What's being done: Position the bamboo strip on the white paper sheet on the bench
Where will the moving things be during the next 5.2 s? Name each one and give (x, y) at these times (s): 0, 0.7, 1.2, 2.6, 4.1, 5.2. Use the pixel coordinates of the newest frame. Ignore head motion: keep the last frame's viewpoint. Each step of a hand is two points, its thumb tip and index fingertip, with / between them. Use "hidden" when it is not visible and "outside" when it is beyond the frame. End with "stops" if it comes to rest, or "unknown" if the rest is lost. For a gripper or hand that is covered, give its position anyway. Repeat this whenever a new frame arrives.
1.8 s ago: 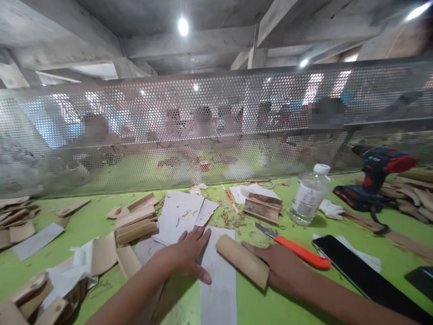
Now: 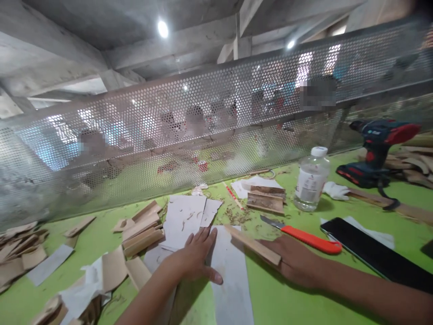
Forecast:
curved bamboo strip: (253, 246) (253, 272) (256, 253) (257, 246) (257, 245) hidden
right hand: (266, 254)/(260, 255) (281, 278)/(274, 273) (287, 269)/(280, 267) (280, 259)/(279, 260) (283, 260)/(279, 261) unknown

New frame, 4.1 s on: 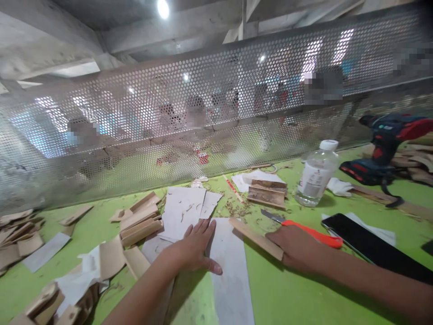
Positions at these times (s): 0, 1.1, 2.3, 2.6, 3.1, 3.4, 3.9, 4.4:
curved bamboo strip: (256, 238) hidden (248, 265) (257, 228) (261, 226) (260, 224) (256, 236) (257, 241)

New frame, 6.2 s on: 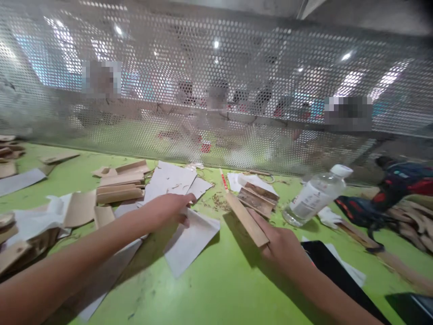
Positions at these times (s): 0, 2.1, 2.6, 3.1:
white paper sheet: (191, 240) (197, 221) (218, 205) (188, 260)
left hand: (186, 222)/(194, 205) (191, 195)/(198, 167) (202, 200)/(201, 204) (188, 229)/(183, 226)

